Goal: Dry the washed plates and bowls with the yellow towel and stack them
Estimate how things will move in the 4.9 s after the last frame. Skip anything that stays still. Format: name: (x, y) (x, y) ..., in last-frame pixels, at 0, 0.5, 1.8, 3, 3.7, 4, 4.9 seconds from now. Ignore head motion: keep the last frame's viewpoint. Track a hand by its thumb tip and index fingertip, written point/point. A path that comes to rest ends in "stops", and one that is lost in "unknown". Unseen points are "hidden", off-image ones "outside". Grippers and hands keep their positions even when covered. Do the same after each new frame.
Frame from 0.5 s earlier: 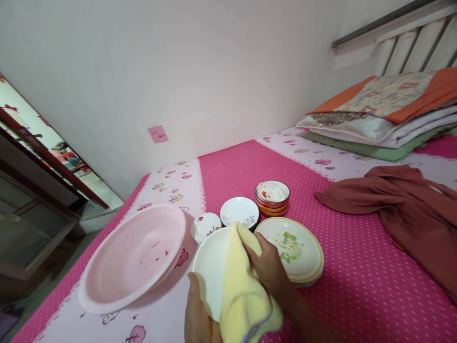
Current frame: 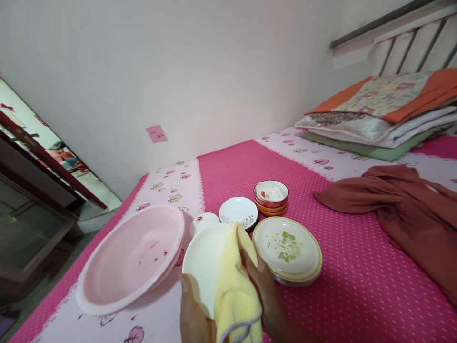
yellow towel: (236, 288) (251, 295) (241, 293) (243, 292) (255, 288) (246, 269) (268, 287)
plain white plate: (214, 267) (228, 285) (216, 269) (215, 270) (224, 273) (227, 265) (223, 265)
left hand: (185, 272)/(212, 256) (215, 270)/(212, 264) (193, 276)/(196, 270) (191, 271)/(192, 263) (204, 268)/(203, 259) (214, 266)/(212, 255) (194, 267)/(205, 253)
right hand: (244, 247)/(233, 241) (248, 240)/(242, 243) (239, 242)/(232, 241) (238, 249)/(233, 246) (246, 247)/(248, 230) (243, 260)/(236, 238) (251, 276)/(236, 272)

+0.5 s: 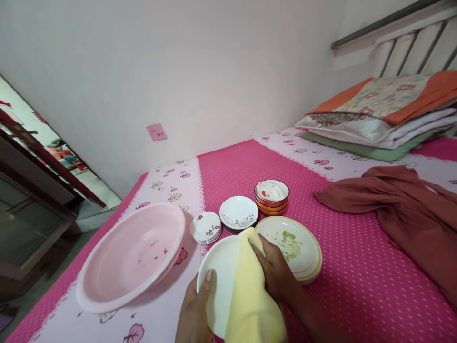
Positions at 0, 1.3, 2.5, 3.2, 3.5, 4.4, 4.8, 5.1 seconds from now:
yellow towel: (251, 293) (242, 292) (243, 290) (255, 287) (247, 268) (269, 285) (240, 278) (238, 278)
plain white plate: (228, 284) (216, 268) (216, 269) (224, 271) (227, 264) (223, 264) (222, 263) (222, 267)
left hand: (215, 268)/(212, 263) (194, 274)/(196, 268) (192, 269)/(192, 262) (204, 266)/(203, 258) (214, 264)/(212, 254) (195, 265)/(205, 252) (208, 263)/(224, 253) (206, 265)/(222, 255)
right hand: (248, 239)/(242, 242) (240, 240)/(232, 239) (239, 248)/(234, 245) (247, 246)/(248, 229) (244, 259)/(236, 237) (251, 275)/(236, 270) (235, 257)/(230, 230) (216, 305)/(203, 272)

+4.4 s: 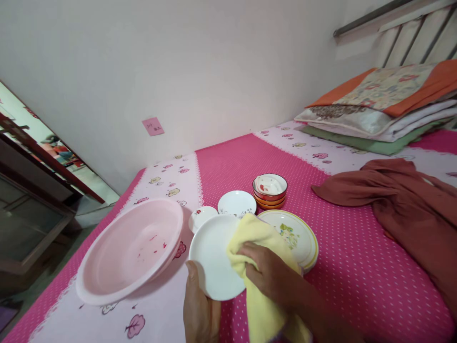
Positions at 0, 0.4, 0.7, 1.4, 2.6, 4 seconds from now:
yellow towel: (266, 276) (238, 270) (235, 270) (239, 269) (243, 295) (223, 274)
plain white plate: (221, 256) (220, 256) (221, 259) (213, 259) (227, 307) (203, 255)
left hand: (193, 258)/(203, 245) (207, 256)/(222, 246) (204, 258)/(221, 248) (193, 258)/(205, 245) (228, 282)/(225, 275) (188, 265)/(195, 257)
right hand: (248, 267)/(234, 263) (233, 249)/(228, 224) (214, 296)/(201, 264) (238, 272)/(238, 273) (228, 278)/(239, 275) (231, 246)/(225, 242)

